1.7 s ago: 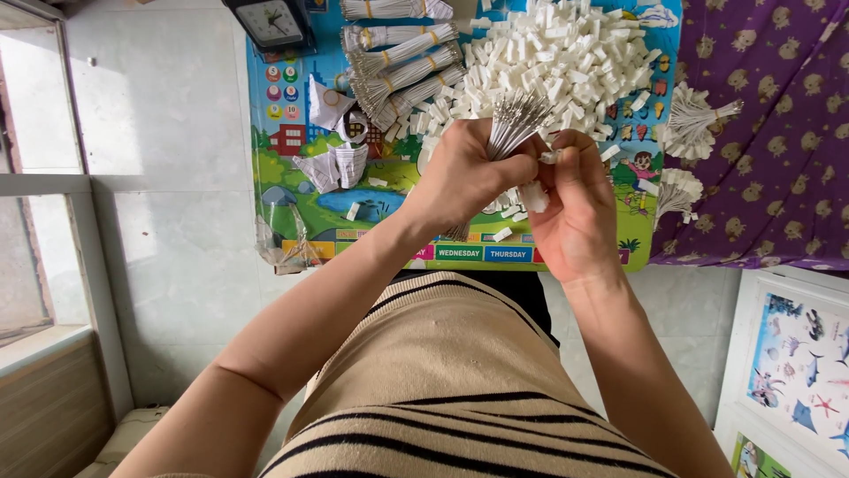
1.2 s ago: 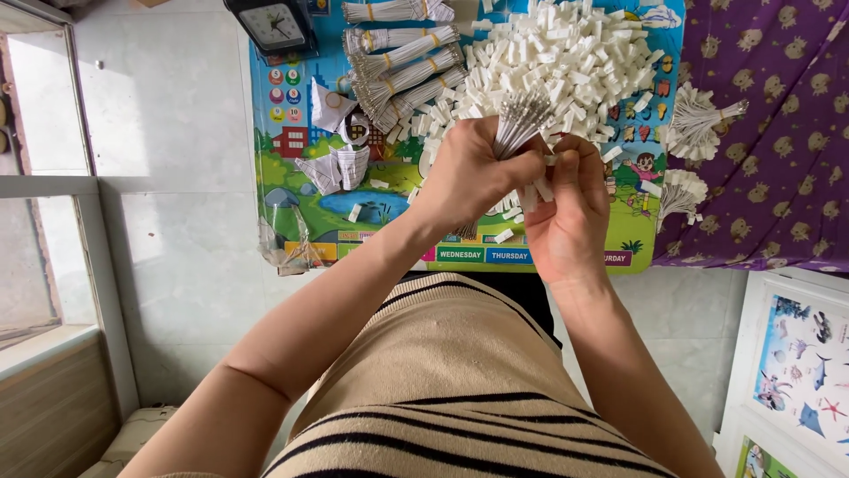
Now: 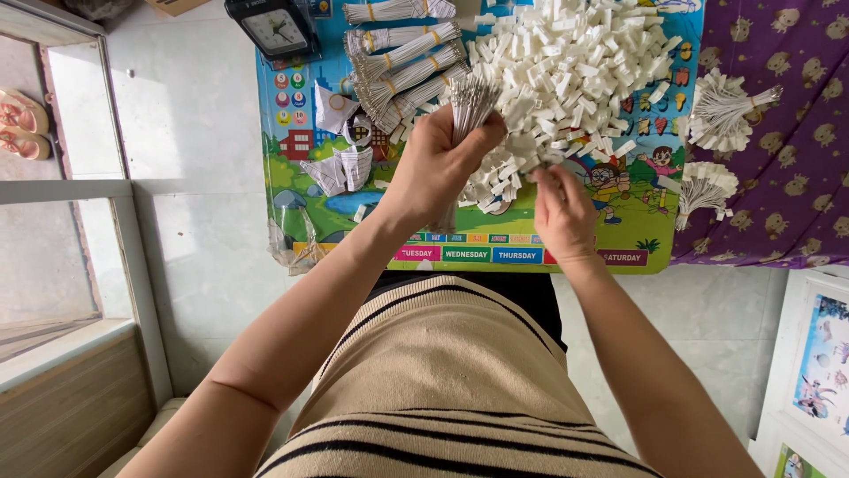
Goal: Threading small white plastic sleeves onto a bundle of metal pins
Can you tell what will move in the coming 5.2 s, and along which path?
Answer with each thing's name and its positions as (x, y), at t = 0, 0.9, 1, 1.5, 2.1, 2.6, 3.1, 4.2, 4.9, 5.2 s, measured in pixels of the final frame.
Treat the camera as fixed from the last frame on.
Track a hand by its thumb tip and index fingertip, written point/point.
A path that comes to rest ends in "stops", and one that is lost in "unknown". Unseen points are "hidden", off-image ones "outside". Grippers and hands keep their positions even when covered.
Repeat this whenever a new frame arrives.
bundle of white wires with metal pins: (459, 143) (478, 152) (472, 146) (469, 150) (463, 152) (465, 152) (464, 155) (467, 152) stops
handful of small white plastic sleeves: hidden (552, 155) (538, 159) (530, 149) (557, 173) (558, 148) (548, 149) (543, 168) (551, 168) (554, 171)
left hand: (499, 134)/(495, 147) (497, 136)/(477, 139) (495, 137)/(479, 136) (494, 128)/(490, 146) (493, 145)/(478, 158) (502, 149)/(470, 165) (499, 143)/(481, 161) (498, 144)/(489, 149) (497, 152)/(488, 151) (501, 150)/(492, 151)
right hand: (541, 185)/(535, 178) (548, 128)/(531, 119) (526, 125)/(516, 118) (519, 118)/(513, 114) (531, 146)/(532, 125) (515, 156)/(515, 147) (504, 153)/(511, 136) (524, 127)/(518, 128) (542, 125)/(528, 119) (545, 133)/(530, 136)

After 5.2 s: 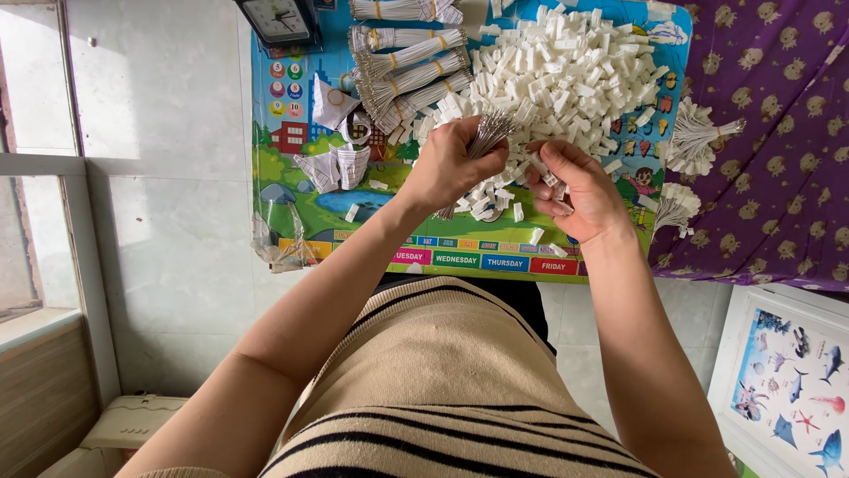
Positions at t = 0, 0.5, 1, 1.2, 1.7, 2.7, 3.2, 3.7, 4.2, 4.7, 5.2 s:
bundle of white wires with metal pins: (474, 157) (480, 159) (472, 166) (471, 165) (471, 164) (476, 164) (473, 163) (470, 165) (471, 174) stops
handful of small white plastic sleeves: (553, 183) (550, 191) (555, 181) (558, 185) (552, 184) (544, 185) (526, 190) (525, 189) (535, 187) (551, 193) (536, 188)
left hand: (505, 160)/(496, 160) (515, 168)/(489, 168) (497, 150)/(480, 170) (499, 154)/(488, 166) (503, 161)/(481, 166) (511, 167)/(485, 170) (512, 161)/(487, 170) (504, 156)/(496, 164) (497, 160)/(498, 167) (504, 174)/(498, 171) (509, 170)/(500, 174)
right hand: (547, 146)/(532, 148) (527, 149)/(520, 159) (545, 139)/(532, 127) (542, 142)/(533, 132) (540, 153)/(535, 151) (544, 144)/(542, 140) (526, 143)/(525, 142) (526, 143)/(529, 143) (542, 139)/(541, 143) (538, 150)/(541, 136) (517, 149)/(514, 145)

